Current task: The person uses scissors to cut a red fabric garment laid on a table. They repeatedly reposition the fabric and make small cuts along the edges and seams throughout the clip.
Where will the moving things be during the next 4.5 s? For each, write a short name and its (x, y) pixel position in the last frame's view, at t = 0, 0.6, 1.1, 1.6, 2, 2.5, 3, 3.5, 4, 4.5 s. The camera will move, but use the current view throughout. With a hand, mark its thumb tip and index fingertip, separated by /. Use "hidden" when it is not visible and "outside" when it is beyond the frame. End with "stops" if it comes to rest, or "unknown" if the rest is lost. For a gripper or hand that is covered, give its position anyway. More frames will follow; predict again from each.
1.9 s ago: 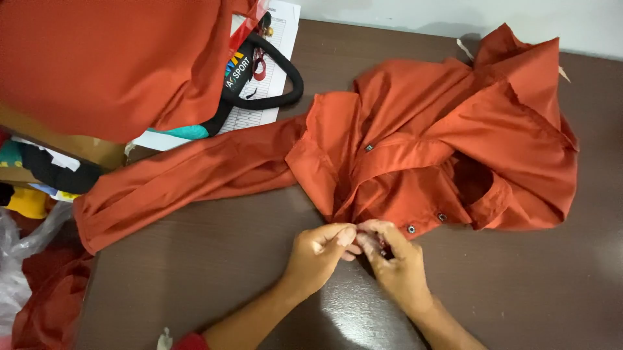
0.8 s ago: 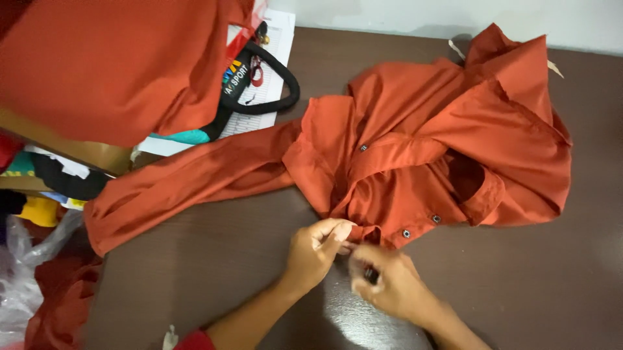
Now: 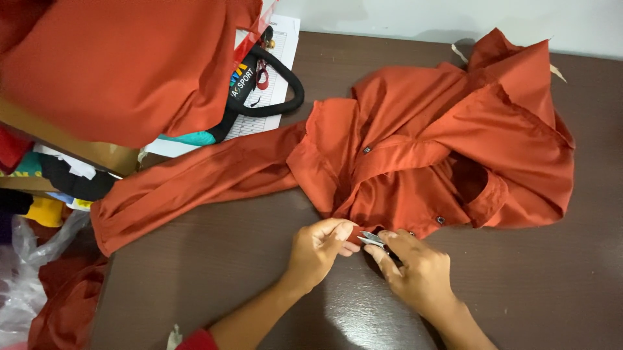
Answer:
rust-red buttoned shirt: (416, 152) (415, 152) (415, 152) (414, 152) (416, 147) (419, 147) (414, 143) (409, 141) (403, 141) (399, 145)
small thread snips: (381, 245) (382, 246) (384, 246) (383, 244) (418, 222) (405, 222) (389, 223) (386, 229) (374, 251) (381, 243)
left hand: (350, 226)/(358, 228) (352, 227)/(360, 229) (353, 227)/(361, 230) (353, 228)/(362, 233) (325, 205)/(329, 203) (302, 215)/(275, 227) (330, 215)/(302, 242) (338, 225)/(334, 238) (344, 234)/(349, 240) (338, 228)/(343, 244)
right hand: (371, 250)/(379, 236) (370, 248)/(376, 236) (374, 251)/(381, 239) (372, 246)/(376, 239) (390, 221)/(394, 215) (386, 222)/(384, 213) (380, 228)/(386, 213) (376, 233)/(384, 216) (364, 252)/(361, 249) (367, 249)/(379, 231)

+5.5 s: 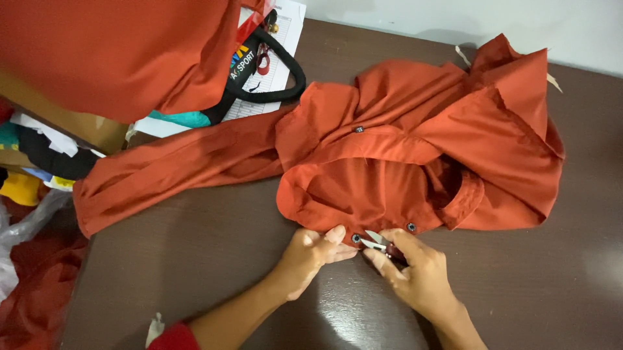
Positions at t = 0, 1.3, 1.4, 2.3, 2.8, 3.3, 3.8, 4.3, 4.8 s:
small thread snips: (385, 248) (390, 251) (398, 241) (383, 245) (380, 245) (381, 246) (370, 246) stops
left hand: (344, 230)/(360, 239) (351, 228)/(358, 241) (351, 230)/(362, 246) (349, 228)/(356, 244) (350, 228)/(370, 229) (349, 228)/(370, 234) (343, 227)/(362, 235) (345, 227)/(359, 238) (341, 225)/(361, 233)
right hand: (368, 253)/(379, 244) (369, 261)/(379, 234) (381, 244)/(399, 228) (371, 253)/(379, 238) (369, 253)/(375, 265) (366, 250)/(365, 250) (367, 254)/(364, 266) (362, 252)/(359, 256) (366, 251)/(362, 265)

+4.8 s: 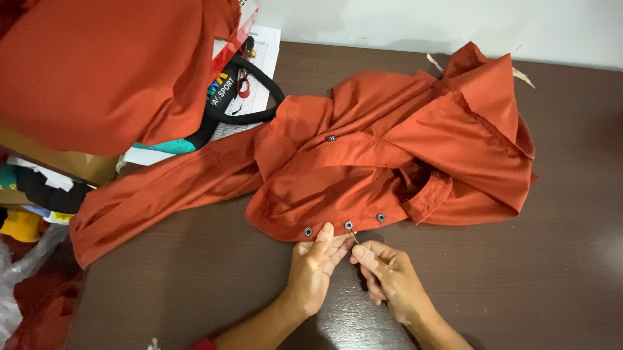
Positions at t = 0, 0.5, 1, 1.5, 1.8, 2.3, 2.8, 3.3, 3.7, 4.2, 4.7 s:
rust-red buttoned shirt: (385, 154) (385, 154) (384, 153) (376, 156) stops
small thread snips: (357, 243) (361, 243) (367, 252) (382, 279) (391, 251) (355, 258) (351, 259) (349, 253) (393, 265) (405, 227) (387, 251)
left hand: (329, 226)/(349, 233) (333, 227)/(354, 240) (334, 228)/(357, 239) (321, 222)/(325, 245) (310, 216)/(305, 251) (319, 216)/(344, 236) (317, 213)/(337, 237) (323, 214)/(353, 241) (321, 210)/(341, 217) (324, 215)/(347, 219) (320, 212)/(327, 218)
right hand: (355, 249)/(353, 263) (351, 250)/(349, 254) (351, 255)/(348, 248) (397, 292)/(359, 285) (362, 249)/(357, 242) (367, 266)/(354, 252) (356, 265)/(347, 256) (360, 255)/(351, 238) (371, 264)/(369, 276) (391, 219)/(378, 217) (381, 250)/(369, 244)

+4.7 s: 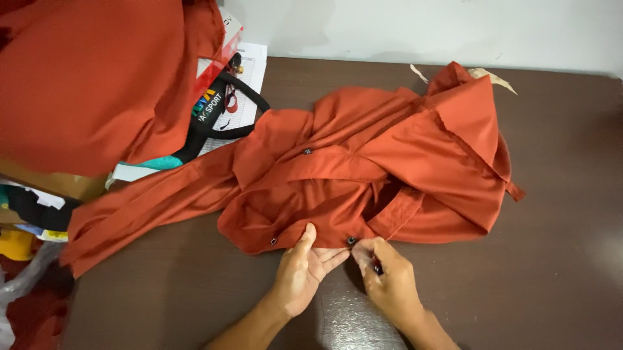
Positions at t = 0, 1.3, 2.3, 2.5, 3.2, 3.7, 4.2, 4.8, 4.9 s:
rust-red buttoned shirt: (359, 169) (357, 171) (345, 172) (346, 175) (343, 174) (351, 185) (353, 190) (363, 195) (367, 193)
small thread snips: (376, 262) (373, 249) (396, 238) (402, 236) (394, 253) (426, 208) (521, 177) (424, 240) (414, 227)
left hand: (308, 226)/(318, 230) (306, 227)/(343, 236) (332, 236)/(335, 247) (331, 230)/(349, 231) (312, 231)/(333, 235) (386, 317)/(378, 327) (366, 258)/(353, 259) (372, 265)/(362, 263) (372, 267)/(362, 262)
right hand: (370, 262)/(358, 257) (365, 253)/(365, 246) (376, 230)/(373, 255) (383, 230)/(379, 255) (372, 255)/(368, 262) (416, 213)/(433, 187) (504, 174)/(508, 190) (406, 234)/(404, 212) (412, 234)/(404, 194)

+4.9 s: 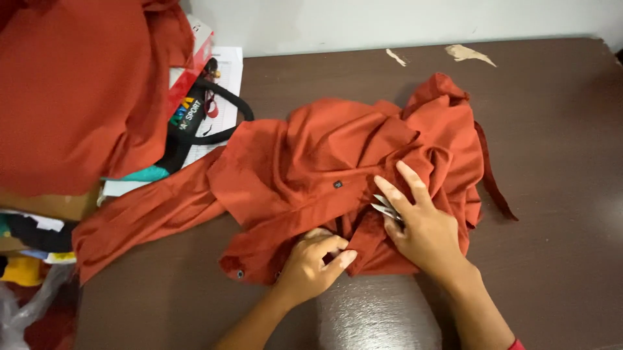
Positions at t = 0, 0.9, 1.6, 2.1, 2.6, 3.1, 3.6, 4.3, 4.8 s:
rust-red buttoned shirt: (343, 183) (342, 178) (359, 180) (357, 172) (351, 174) stops
small thread snips: (391, 211) (386, 90) (404, 210) (380, 235) (385, 233) (379, 245) (376, 248) (371, 262) (374, 251)
left hand: (353, 255)/(345, 251) (347, 245)/(343, 251) (361, 250)/(359, 241) (351, 240)/(351, 237) (351, 247)/(357, 244) (344, 239)/(348, 244) (344, 238)/(346, 245) (342, 236)/(347, 237) (338, 234)/(344, 232)
right hand: (391, 218)/(379, 180) (384, 79)/(388, 94) (391, 207)/(380, 201) (358, 238)/(360, 230) (367, 248)/(370, 254) (366, 256)/(382, 260) (364, 258)/(375, 258) (363, 278)/(369, 273) (364, 262)/(381, 261)

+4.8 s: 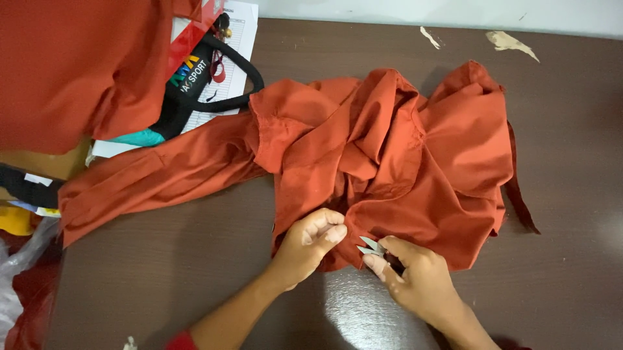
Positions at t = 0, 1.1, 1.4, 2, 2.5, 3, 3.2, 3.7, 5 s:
rust-red buttoned shirt: (364, 167) (366, 168) (366, 167) (363, 168) (361, 168) (362, 174) (363, 182) stops
small thread snips: (380, 251) (392, 238) (360, 271) (377, 291) (322, 329) (431, 229) (445, 210) (401, 254) (391, 252)
left hand: (344, 230)/(351, 228) (351, 236)/(354, 236) (347, 231)/(350, 232) (343, 228)/(346, 231) (341, 223)/(344, 228) (346, 234)/(344, 240) (361, 247)/(353, 253) (358, 246)/(363, 232) (354, 255)/(364, 240)
right hand: (367, 262)/(385, 262) (377, 247)/(383, 251) (374, 270)/(352, 254) (355, 295)/(351, 291) (307, 308)/(307, 277) (405, 227)/(394, 223) (424, 208)/(410, 201) (370, 254)/(388, 259) (375, 261)/(382, 252)

